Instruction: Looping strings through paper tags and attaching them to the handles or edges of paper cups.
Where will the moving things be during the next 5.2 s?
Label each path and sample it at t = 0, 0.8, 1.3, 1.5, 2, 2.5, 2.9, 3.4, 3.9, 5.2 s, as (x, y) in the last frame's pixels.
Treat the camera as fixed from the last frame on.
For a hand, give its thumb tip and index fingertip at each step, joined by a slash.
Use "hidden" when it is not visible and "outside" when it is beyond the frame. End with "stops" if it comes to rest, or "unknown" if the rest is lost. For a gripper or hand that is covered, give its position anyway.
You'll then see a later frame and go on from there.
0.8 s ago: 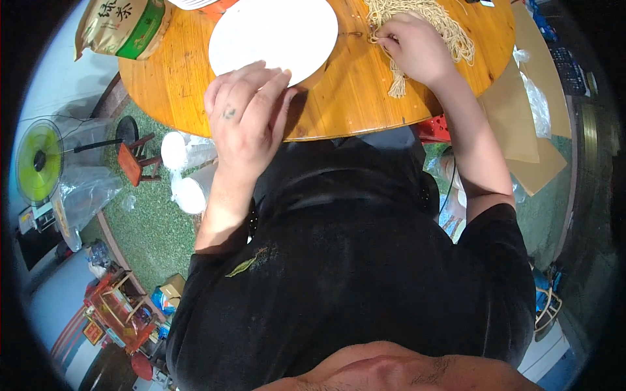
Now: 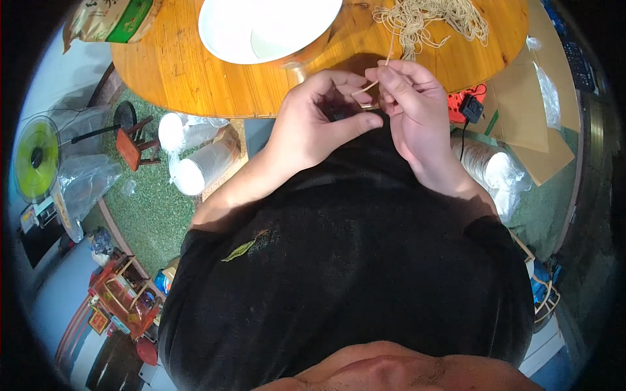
white paper cup: (270, 20) (270, 20) (290, 31) (295, 34) (294, 36) (297, 32) (291, 26) (278, 20) (282, 30) (298, 33)
beige string: (385, 66) (340, 106) (322, 45) (320, 46) (316, 47) (314, 44) (313, 42) (328, 64) (340, 40) (328, 42)
left hand: (372, 121)/(364, 87) (326, 119)/(321, 120) (295, 33)/(307, 17) (302, 42)/(312, 29) (303, 46)/(314, 39) (305, 45)/(312, 41) (297, 23)/(299, 22) (304, 36)/(305, 25) (312, 61)/(314, 48) (322, 51)/(318, 49)
right hand: (387, 71)/(380, 63) (338, 121)/(337, 110) (329, 52)/(334, 50) (327, 54)/(332, 51) (320, 53)/(325, 50) (322, 51)/(326, 48) (327, 60)/(333, 55) (333, 68)/(336, 59) (349, 37)/(356, 34) (321, 60)/(327, 51)

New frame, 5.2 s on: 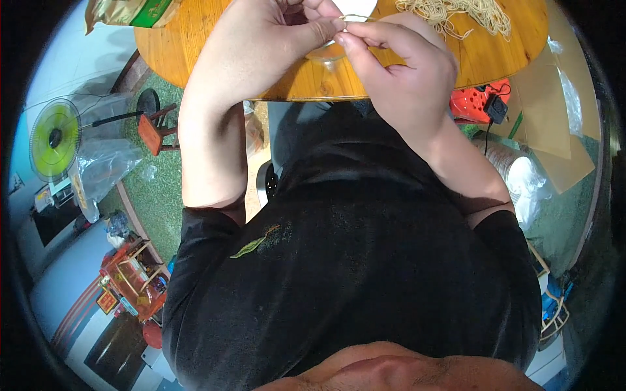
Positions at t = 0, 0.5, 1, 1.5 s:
white paper cup: (323, 12) (308, 15) (303, 7) (306, 7)
beige string: (352, 18) (350, 26) (348, 31) (343, 30)
left hand: (346, 25)/(342, 23) (359, 25)/(354, 14) (342, 37)/(347, 24) (330, 34)/(331, 28)
right hand: (345, 36)/(351, 27) (359, 29)/(352, 28) (360, 34)/(349, 32) (366, 27)/(372, 17)

